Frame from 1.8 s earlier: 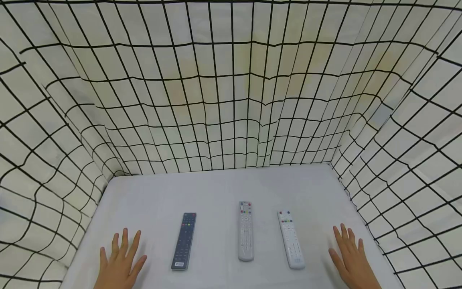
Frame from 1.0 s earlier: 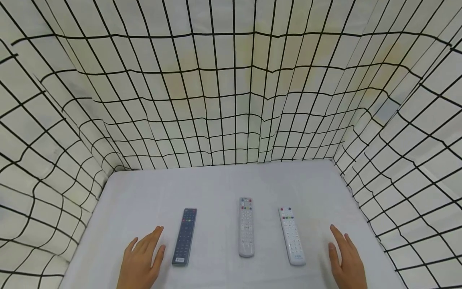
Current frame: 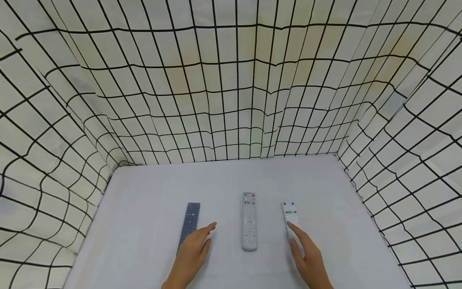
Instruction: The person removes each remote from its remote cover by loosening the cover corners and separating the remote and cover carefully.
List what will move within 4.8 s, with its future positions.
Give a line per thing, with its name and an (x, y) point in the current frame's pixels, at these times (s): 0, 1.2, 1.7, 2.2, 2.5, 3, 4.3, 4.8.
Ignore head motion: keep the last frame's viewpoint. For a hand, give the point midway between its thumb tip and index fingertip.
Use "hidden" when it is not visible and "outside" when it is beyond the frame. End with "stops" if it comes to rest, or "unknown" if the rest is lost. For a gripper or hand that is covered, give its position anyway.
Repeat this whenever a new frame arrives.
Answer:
left hand: (205, 231) (235, 240) (237, 239) (242, 231) (242, 222) (239, 213) (237, 206) (236, 207)
right hand: (280, 230) (248, 243) (246, 241) (251, 236) (251, 227) (249, 215) (241, 207) (242, 209)

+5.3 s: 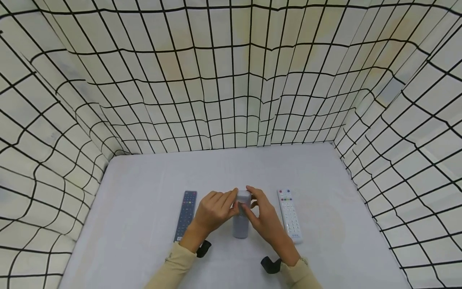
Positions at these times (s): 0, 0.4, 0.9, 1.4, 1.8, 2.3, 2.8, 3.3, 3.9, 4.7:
light gray remote control: (242, 214) (240, 214) (240, 220) (241, 224) (242, 229) (241, 234) (245, 230) (242, 227) stops
translucent silicone remote cover: (242, 214) (240, 214) (240, 220) (241, 224) (242, 229) (241, 234) (245, 230) (242, 227) stops
left hand: (228, 193) (229, 190) (226, 189) (228, 191) (231, 194) (232, 200) (231, 201) (228, 202) (231, 202) (232, 201)
right hand: (235, 196) (233, 197) (233, 200) (235, 204) (237, 208) (235, 214) (236, 209) (234, 209) (234, 204) (236, 202)

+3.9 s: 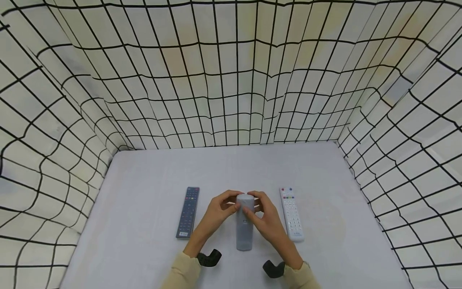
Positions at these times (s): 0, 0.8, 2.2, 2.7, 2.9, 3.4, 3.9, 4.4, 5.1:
light gray remote control: (245, 222) (245, 222) (245, 223) (242, 224) (242, 225) (240, 224) (238, 223) (239, 220) (241, 206)
translucent silicone remote cover: (245, 222) (245, 222) (245, 223) (242, 224) (242, 225) (240, 224) (238, 223) (239, 220) (241, 206)
left hand: (234, 199) (235, 198) (236, 199) (236, 199) (235, 199) (233, 197) (233, 195) (231, 194) (234, 190)
right hand: (236, 201) (238, 199) (242, 200) (244, 198) (244, 198) (239, 201) (235, 202) (238, 200) (240, 188)

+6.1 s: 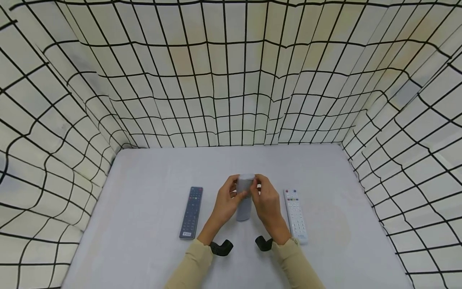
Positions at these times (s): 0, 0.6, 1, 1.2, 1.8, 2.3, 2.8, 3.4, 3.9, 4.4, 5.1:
left hand: (237, 184) (237, 184) (237, 184) (238, 185) (237, 186) (232, 180) (232, 179) (229, 180) (229, 181) (228, 182) (228, 188)

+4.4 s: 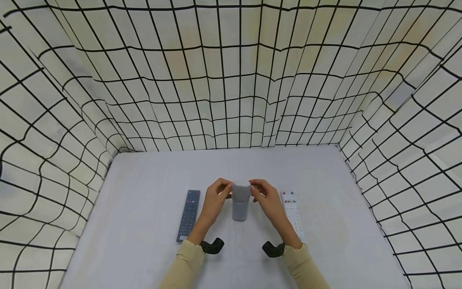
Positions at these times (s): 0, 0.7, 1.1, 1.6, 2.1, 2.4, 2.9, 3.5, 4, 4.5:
translucent silicone remote cover: (240, 203) (240, 205) (240, 209) (239, 211) (239, 212) stops
left hand: (225, 185) (225, 191) (224, 193) (222, 196) (222, 200) (221, 204) (221, 208) stops
right hand: (241, 185) (241, 188) (240, 194) (240, 198) (239, 201) (240, 204) (240, 207) (241, 209) stops

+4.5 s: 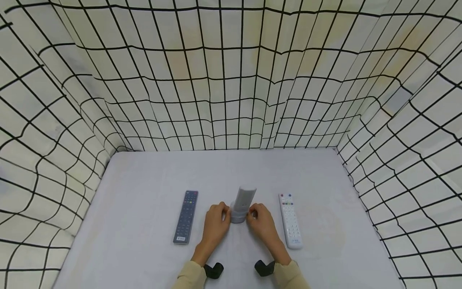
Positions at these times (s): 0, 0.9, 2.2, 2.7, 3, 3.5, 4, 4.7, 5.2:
light gray remote control: (243, 204) (247, 198) (253, 187) (255, 189) (255, 190) (258, 191) (259, 191) (261, 190) (266, 188)
translucent silicone remote cover: (238, 216) (241, 214) (246, 206) (247, 208) (249, 209) (251, 211) (252, 212) (251, 215) (250, 211)
left hand: (221, 211) (224, 206) (234, 215) (236, 217) (237, 218) (238, 220) (239, 222) (239, 225) (235, 216)
right hand: (240, 213) (242, 190) (248, 175) (250, 175) (251, 174) (254, 173) (257, 173) (258, 171) (265, 170)

